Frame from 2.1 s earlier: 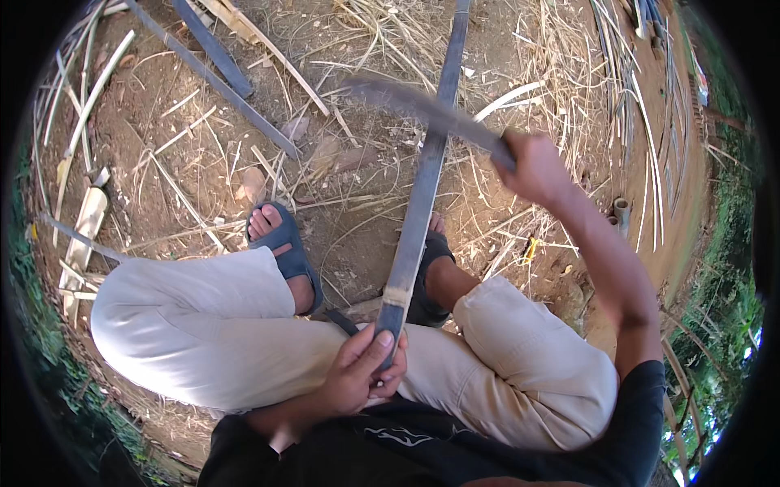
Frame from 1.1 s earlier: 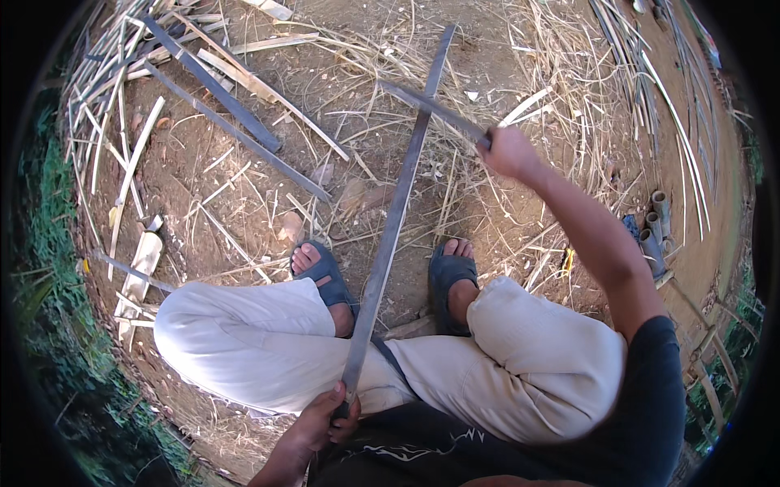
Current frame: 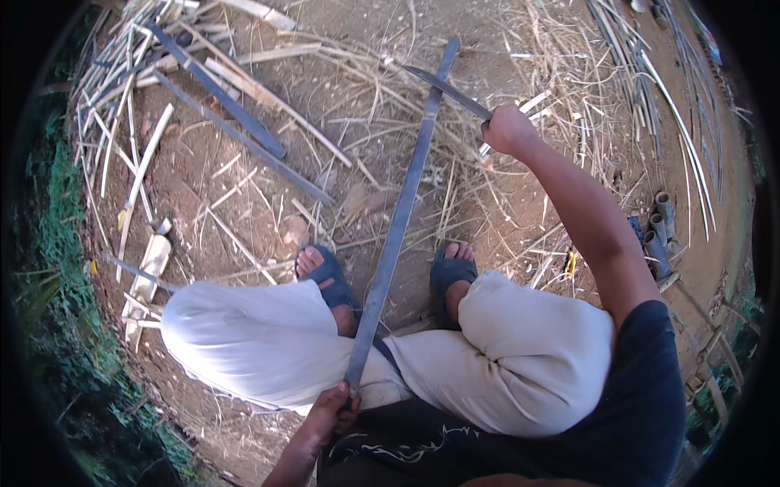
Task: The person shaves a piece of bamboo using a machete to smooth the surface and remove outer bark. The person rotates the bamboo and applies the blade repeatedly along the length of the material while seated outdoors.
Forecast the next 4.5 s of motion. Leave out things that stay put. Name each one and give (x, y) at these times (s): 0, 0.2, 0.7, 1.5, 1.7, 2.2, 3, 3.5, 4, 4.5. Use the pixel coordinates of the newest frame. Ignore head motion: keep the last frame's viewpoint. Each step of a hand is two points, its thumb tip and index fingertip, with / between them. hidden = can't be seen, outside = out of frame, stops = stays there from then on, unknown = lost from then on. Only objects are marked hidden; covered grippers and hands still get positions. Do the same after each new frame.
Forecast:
bamboo strip with dark bark: (399, 225) (401, 223) (402, 208) (403, 219) (401, 221) (396, 231) (389, 256) (401, 272) (403, 274) (404, 288)
machete with perforated blade: (463, 100) (423, 169) (459, 124) (473, 130) (449, 161) (433, 157) (438, 184) (454, 173) (465, 155) (464, 158)
left hand: (343, 382)/(358, 407) (343, 386)/(355, 405) (350, 385)/(359, 394) (346, 379)/(359, 401) (346, 382)/(360, 405) (339, 398)/(309, 395) (376, 263)/(385, 298) (396, 307)/(391, 328) (397, 319)/(389, 335) (393, 338)/(384, 352)
right hand: (491, 137)/(500, 137) (476, 176)/(473, 173) (491, 151)/(496, 151) (502, 156)/(508, 153) (489, 175)/(495, 168) (468, 182)/(476, 180) (476, 203)/(482, 199) (484, 208)/(489, 198) (496, 192)/(502, 190) (494, 187)/(503, 185)

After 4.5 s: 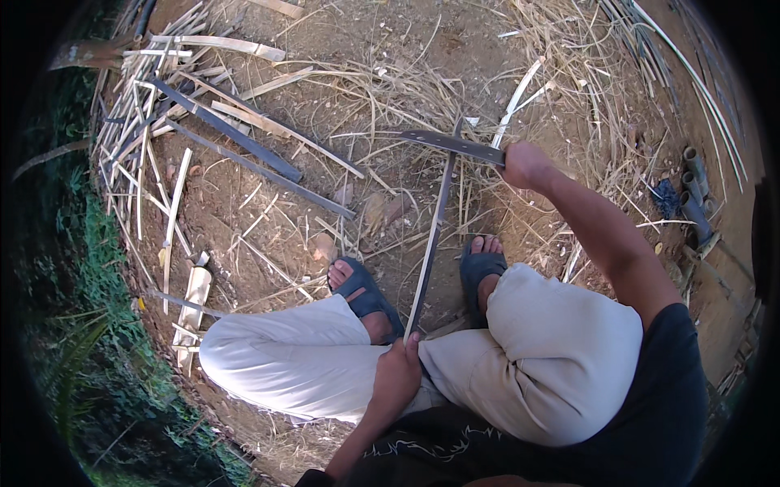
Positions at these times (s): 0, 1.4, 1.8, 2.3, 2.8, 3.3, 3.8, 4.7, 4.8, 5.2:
bamboo strip with dark bark: (422, 286) (405, 199) (397, 232) (389, 233) (402, 231) (399, 265) (415, 273) stops
machete with perforated blade: (467, 147) (405, 244) (418, 182) (452, 91) (485, 42) (405, 221) (450, 168) (470, 139) (458, 154) (460, 150)
left hand: (414, 337)/(409, 352) (377, 293)/(400, 321) (371, 328)/(393, 358) (363, 374)/(383, 402) (362, 389)/(382, 414) (378, 282)/(404, 317) (399, 298)/(416, 327) (402, 313)/(419, 344) stops
right hand: (501, 171)/(511, 167) (459, 222)/(459, 199) (478, 192)/(478, 168) (499, 124)/(499, 109) (519, 85)/(523, 85) (457, 225)/(454, 205) (488, 191)/(489, 180) (498, 177)/(504, 173) stops

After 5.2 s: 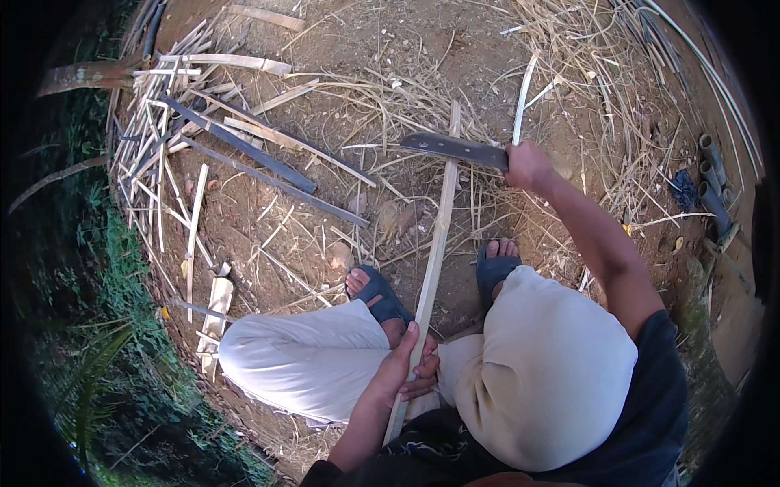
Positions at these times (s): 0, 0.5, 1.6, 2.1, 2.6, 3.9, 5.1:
bamboo strip with dark bark: (431, 278) (432, 278) (433, 274) (421, 277) (427, 278) (416, 286) (156, 63)
machete with perforated blade: (473, 152) (466, 166) (463, 132) (441, 227) (446, 208) (457, 132) (490, 174)
left hand: (412, 324)/(429, 354) (413, 320)/(428, 351) (410, 322)/(430, 345) (398, 322)/(420, 337) (408, 326)/(428, 344) (401, 322)/(418, 342) (103, 70)/(156, 38)
right hand: (509, 175)/(515, 169) (504, 176)/(510, 170) (491, 158)/(498, 157) (486, 241)/(487, 224) (492, 227)/(494, 208) (483, 159)/(486, 158) (366, 214)/(366, 191)

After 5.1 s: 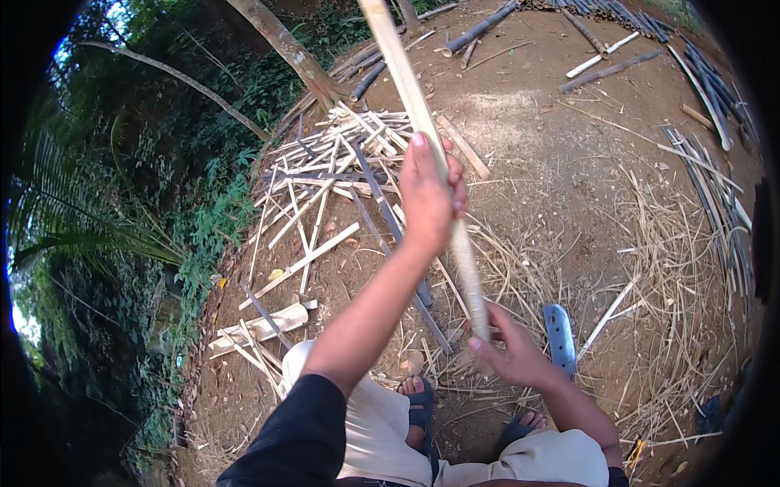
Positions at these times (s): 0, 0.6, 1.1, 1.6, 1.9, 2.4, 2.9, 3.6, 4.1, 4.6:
bamboo strip with dark bark: (436, 158) (421, 325) (482, 369) (490, 377) (492, 377) (493, 378) (513, 374) (521, 383) (522, 386) (501, 372)
machete with perforated blade: (562, 347) (562, 347) (562, 347) (561, 354) (563, 355) (583, 340) (500, 393) (506, 410) (510, 410) (500, 393)
left hand: (419, 135)/(450, 148) (314, 337)/(321, 271) (400, 407)/(386, 420) (475, 387)/(472, 404) (478, 387)/(478, 405) (482, 386)/(481, 405) (496, 404)/(493, 414) (519, 429)/(509, 434) (523, 435)/(508, 442) (497, 414)/(487, 417)
right hand: (480, 332)/(483, 320) (579, 332)/(590, 329) (617, 286)/(629, 263) (556, 386)/(570, 365) (559, 383)/(582, 358) (589, 374)/(598, 354) (526, 427)/(527, 390) (529, 434)/(542, 410) (538, 408)/(552, 405) (524, 398)/(542, 388)

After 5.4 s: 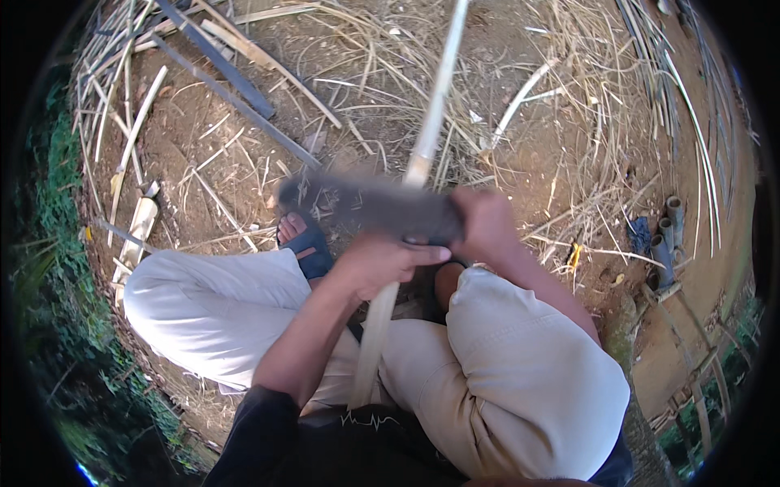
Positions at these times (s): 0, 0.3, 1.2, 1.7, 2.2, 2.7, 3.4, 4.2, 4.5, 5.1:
bamboo strip with dark bark: (416, 178) (410, 168) (396, 203) (391, 195) (362, 222) (357, 233) (352, 249) (352, 259) (357, 254) (388, 218)
machete with perforated blade: (396, 211) (402, 209) (406, 178) (403, 147) (435, 106) (443, 109) (438, 100) (475, 86) (408, 140) (389, 231)
left hand: (446, 271)/(425, 243) (440, 252)/(428, 231) (393, 240)/(405, 257) (375, 263)/(385, 279) (320, 333)/(326, 346) (295, 379)/(305, 392) (290, 389)/(296, 404) (293, 394)/(301, 409) (296, 395)/(306, 408) (354, 337)/(343, 341)
right hand: (450, 226)/(468, 209) (445, 212)/(465, 195) (456, 186)/(468, 180) (450, 174)/(462, 169) (469, 139)/(478, 131) (470, 142)/(480, 137) (461, 133)/(472, 127) (487, 112)/(493, 112) (450, 170)/(459, 154) (440, 217)/(451, 205)

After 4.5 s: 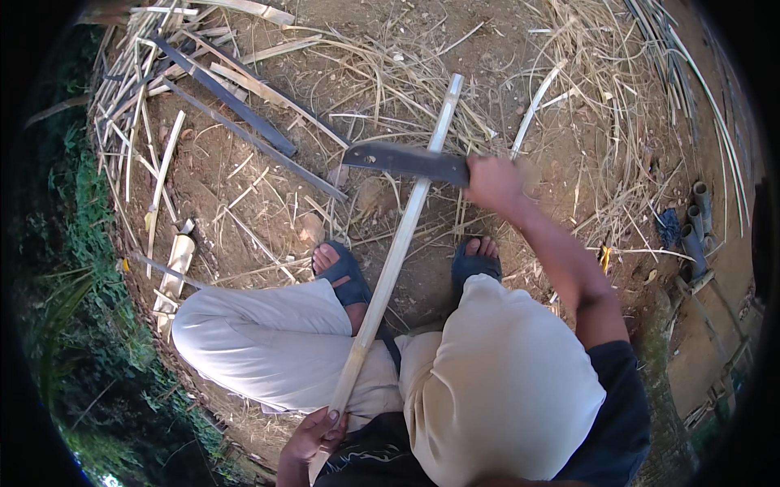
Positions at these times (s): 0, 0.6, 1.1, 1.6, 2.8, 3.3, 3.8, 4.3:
bamboo strip with dark bark: (386, 280) (411, 248) (416, 250) (395, 252) (400, 255) (397, 256) (420, 249) (416, 282)
machete with perforated blade: (427, 164) (415, 258) (457, 151) (439, 160) (485, 90) (417, 171) (424, 302) (452, 237)
left hand: (334, 412)/(344, 424) (385, 360)/(376, 364) (384, 369)/(376, 372) (366, 369)/(362, 376) (348, 415)/(347, 420) (341, 399)/(334, 393) (378, 346)/(378, 349) (382, 361)/(380, 367)
right hand: (470, 190)/(477, 173) (462, 241)/(471, 228) (488, 191)/(497, 179) (478, 190)/(485, 176) (500, 132)/(509, 127) (464, 201)/(471, 184) (459, 271)/(461, 255) (491, 221)/(500, 207)

